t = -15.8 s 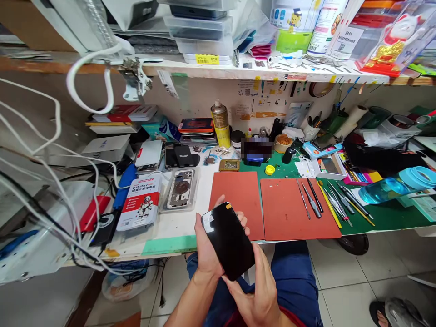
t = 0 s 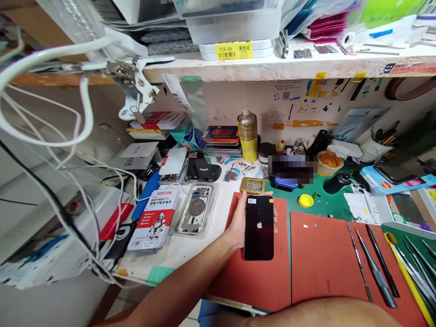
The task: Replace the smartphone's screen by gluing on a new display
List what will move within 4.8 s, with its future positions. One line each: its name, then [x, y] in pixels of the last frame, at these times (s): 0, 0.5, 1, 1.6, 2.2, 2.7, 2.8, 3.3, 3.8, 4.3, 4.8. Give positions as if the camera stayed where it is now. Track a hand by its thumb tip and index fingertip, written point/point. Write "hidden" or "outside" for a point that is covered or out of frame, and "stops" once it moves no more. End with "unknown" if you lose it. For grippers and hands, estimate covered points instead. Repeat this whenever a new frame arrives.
black smartphone: [259, 227] [256, 229] [259, 302] [258, 320] outside outside outside outside outside outside outside
left hand: [247, 190]/[272, 192] [241, 191]/[266, 191] [224, 249]/[251, 234] [190, 323]/[196, 310] outside/[221, 304] outside outside outside/[219, 321] outside/[222, 317] outside outside/[211, 299]

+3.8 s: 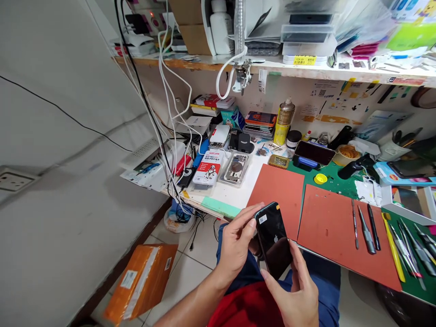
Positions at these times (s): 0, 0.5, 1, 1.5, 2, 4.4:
black smartphone: [275, 240] [275, 240] [272, 240] [270, 241] [270, 241] [292, 215]
left hand: [255, 219]/[262, 207] [256, 221]/[263, 208] [247, 215]/[254, 201] [272, 238]/[264, 203] [273, 236]/[264, 204] [278, 195]/[291, 195]
right hand: [265, 272]/[289, 243] [267, 270]/[293, 243] [268, 271]/[284, 240] [270, 277]/[277, 241] [269, 277]/[277, 241] [282, 229]/[310, 221]

